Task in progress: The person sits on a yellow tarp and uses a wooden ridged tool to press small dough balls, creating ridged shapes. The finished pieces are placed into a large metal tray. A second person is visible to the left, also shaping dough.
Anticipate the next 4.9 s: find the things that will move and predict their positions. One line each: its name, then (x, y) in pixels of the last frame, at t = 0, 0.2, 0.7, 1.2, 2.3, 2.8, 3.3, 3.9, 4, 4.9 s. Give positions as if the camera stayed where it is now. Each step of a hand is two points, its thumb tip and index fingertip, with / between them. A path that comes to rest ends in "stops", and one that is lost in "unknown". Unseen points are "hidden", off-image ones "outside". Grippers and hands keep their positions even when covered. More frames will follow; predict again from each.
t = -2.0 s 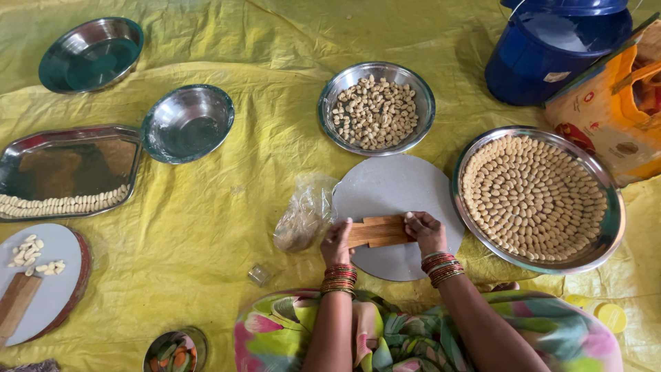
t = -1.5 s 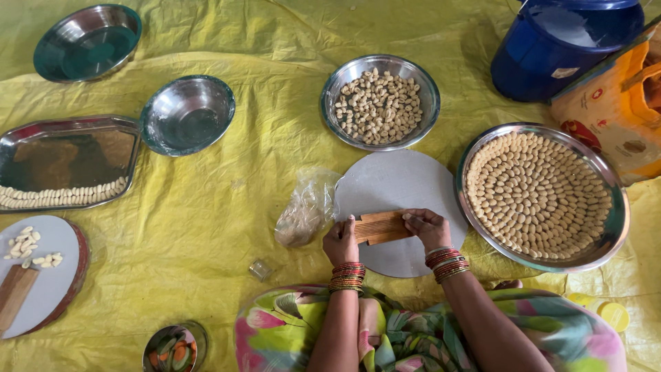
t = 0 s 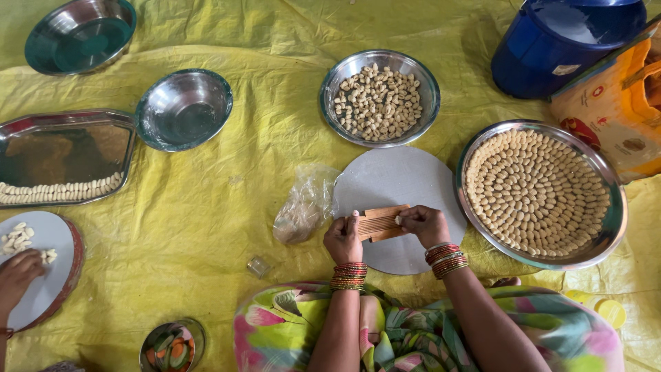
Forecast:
ridged wooden board: (381, 222) (381, 222) (383, 222) (381, 223) (376, 221) (397, 216) stops
clear plastic bag of dough: (303, 209) (303, 209) (303, 209) (303, 209) (303, 209) (299, 209) (319, 211) (377, 228) (379, 229) (387, 228)
left hand: (354, 212)/(351, 232) (354, 213)/(352, 232) (354, 213)/(351, 232) (348, 214)/(349, 232) (347, 220)/(337, 216) (326, 216)/(318, 218) (300, 229)/(316, 208) (326, 214)/(332, 202) (331, 215)/(332, 205) (364, 213)/(358, 212)
right hand: (403, 220)/(402, 217) (404, 220)/(403, 217) (411, 219)/(409, 215) (414, 217)/(409, 216) (367, 161)/(369, 149) (313, 184)/(321, 189) (325, 197)/(328, 207) (421, 248)/(406, 234) (418, 243)/(402, 235) (384, 244)/(390, 221)

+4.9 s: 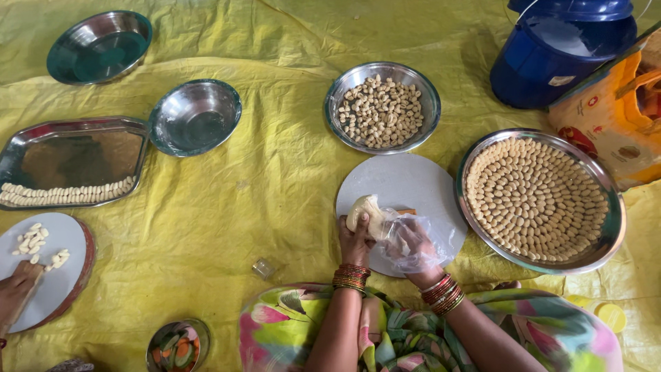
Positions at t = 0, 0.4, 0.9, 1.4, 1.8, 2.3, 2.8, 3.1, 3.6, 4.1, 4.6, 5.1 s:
clear plastic bag of dough: (386, 228) (389, 229) (390, 234) (387, 242) (361, 234) (351, 218) (358, 221) (361, 222) (375, 230) (380, 234) (370, 232) (325, 206)
lump of pale dough: hidden hidden hidden hidden (421, 256) (406, 218) hidden hidden hidden hidden hidden (397, 249)
left hand: (364, 214)/(359, 215) (369, 218)/(363, 218) (382, 224)/(364, 212) (371, 216)/(359, 213) (309, 211)/(319, 204) (308, 217)/(321, 206) (312, 217)/(325, 205) (315, 216)/(329, 203) (339, 212)/(337, 204) (344, 217)/(341, 211) (331, 218)/(325, 215) (292, 225)/(292, 233)
right hand: (384, 245)/(389, 222) (382, 247)/(399, 216) (404, 259)/(390, 236) (396, 264)/(385, 250) (429, 257)/(402, 244) (416, 227)/(412, 215) (404, 220)/(403, 215) (407, 222)/(406, 217) (394, 233)/(380, 229) (388, 244)/(386, 226) (407, 232)/(397, 237) (424, 208)/(415, 211)

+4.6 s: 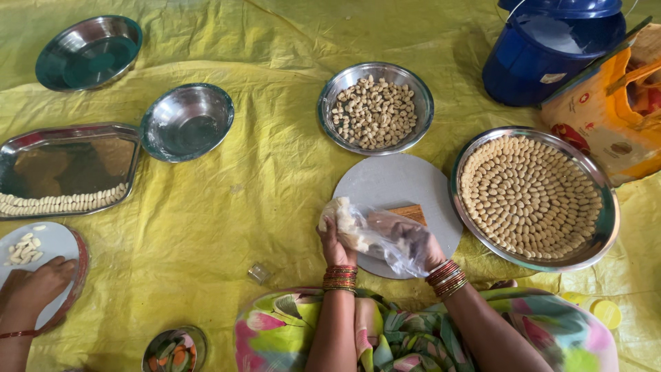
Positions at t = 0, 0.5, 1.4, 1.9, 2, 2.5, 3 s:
clear plastic bag of dough: (367, 234) (322, 208) (318, 201) stops
lump of pale dough: hidden (394, 250) (389, 238) (355, 240) (354, 245) (350, 243) (371, 253)
left hand: (327, 220)/(321, 217) (288, 228)/(289, 236) (314, 229)/(305, 239) (340, 220)/(354, 212) (339, 218)/(350, 218) (320, 217)/(340, 230) (345, 226)/(374, 214)
right hand: (403, 233)/(393, 238) (419, 209)/(411, 212) (396, 230)/(404, 215) (366, 271)/(365, 234) (364, 274)/(360, 237) (381, 249)/(373, 241) (361, 262)/(366, 227)

